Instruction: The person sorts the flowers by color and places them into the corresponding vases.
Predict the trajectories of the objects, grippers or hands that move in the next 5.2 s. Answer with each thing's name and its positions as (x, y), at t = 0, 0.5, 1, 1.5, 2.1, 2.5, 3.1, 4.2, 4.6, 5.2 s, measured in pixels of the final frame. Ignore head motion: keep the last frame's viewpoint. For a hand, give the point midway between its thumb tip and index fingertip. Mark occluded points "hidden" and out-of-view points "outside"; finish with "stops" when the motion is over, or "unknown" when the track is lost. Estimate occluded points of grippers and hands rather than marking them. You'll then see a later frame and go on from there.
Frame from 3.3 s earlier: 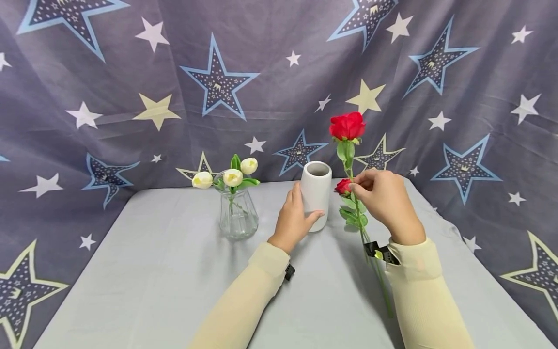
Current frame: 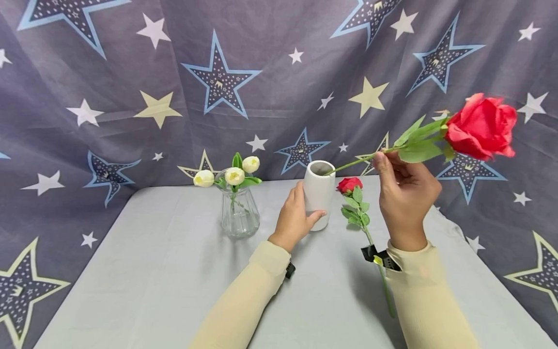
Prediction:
red rose with long leaves: (425, 141) (405, 145) (385, 150) (370, 151) (354, 154) (346, 155) (341, 156) (321, 157) (321, 157) (349, 149)
right hand: (372, 152) (358, 156) (343, 163) (333, 167) (326, 172) (322, 176) (316, 176) (311, 176) (309, 176) (323, 170)

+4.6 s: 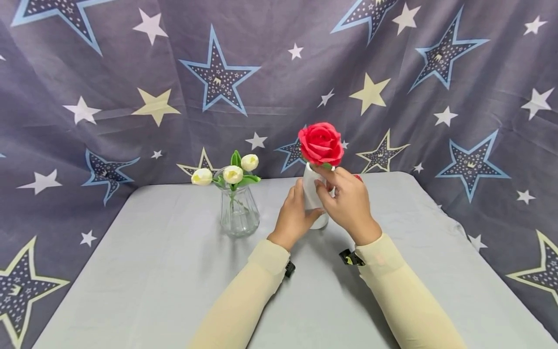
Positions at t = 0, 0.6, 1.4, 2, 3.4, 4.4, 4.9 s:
red rose with long leaves: (321, 155) (349, 147) stops
red rose with round leaves: (358, 178) (358, 178) (358, 178) (358, 178) (357, 205) (364, 195) (371, 186)
right hand: (308, 174) (323, 168) (340, 175) (345, 190) (354, 209) (362, 184) (367, 171)

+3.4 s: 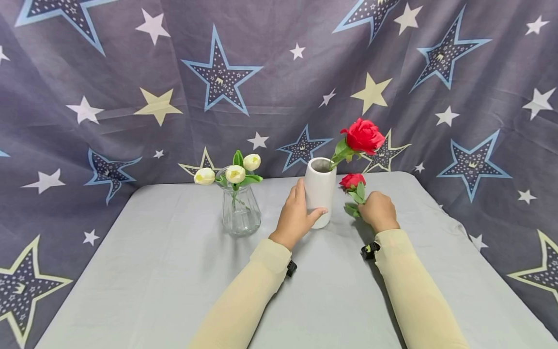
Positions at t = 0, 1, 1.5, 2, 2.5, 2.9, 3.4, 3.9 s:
red rose with round leaves: (360, 205) (367, 195) (374, 186) (383, 176) (396, 163) (406, 157) (421, 150) (435, 145)
right hand: (356, 209) (363, 184) (368, 171) (380, 158) (396, 149) (405, 147) (417, 145) (429, 149)

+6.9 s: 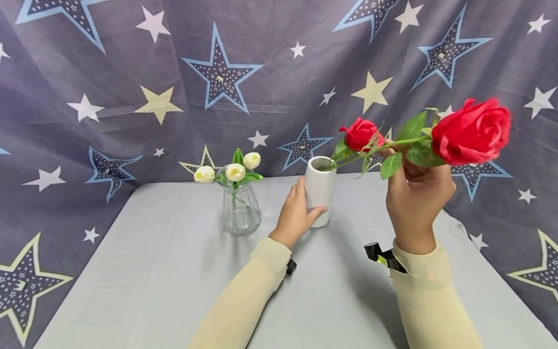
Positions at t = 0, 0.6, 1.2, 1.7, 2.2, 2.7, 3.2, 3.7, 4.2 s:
red rose with round leaves: hidden (387, 148) (374, 152) (372, 152) (370, 146) (352, 145) (350, 146) (350, 142) (337, 144)

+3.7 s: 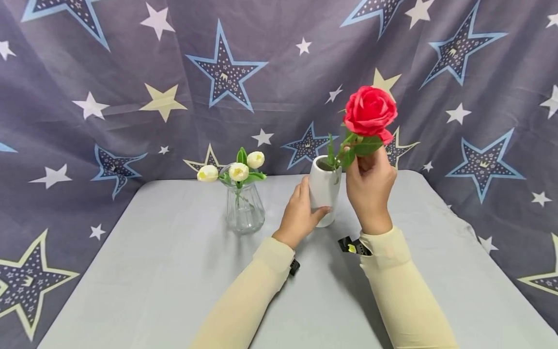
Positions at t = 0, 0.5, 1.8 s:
red rose with round leaves: (357, 142) (343, 144) (334, 143)
right hand: (340, 144) (332, 149) (322, 156)

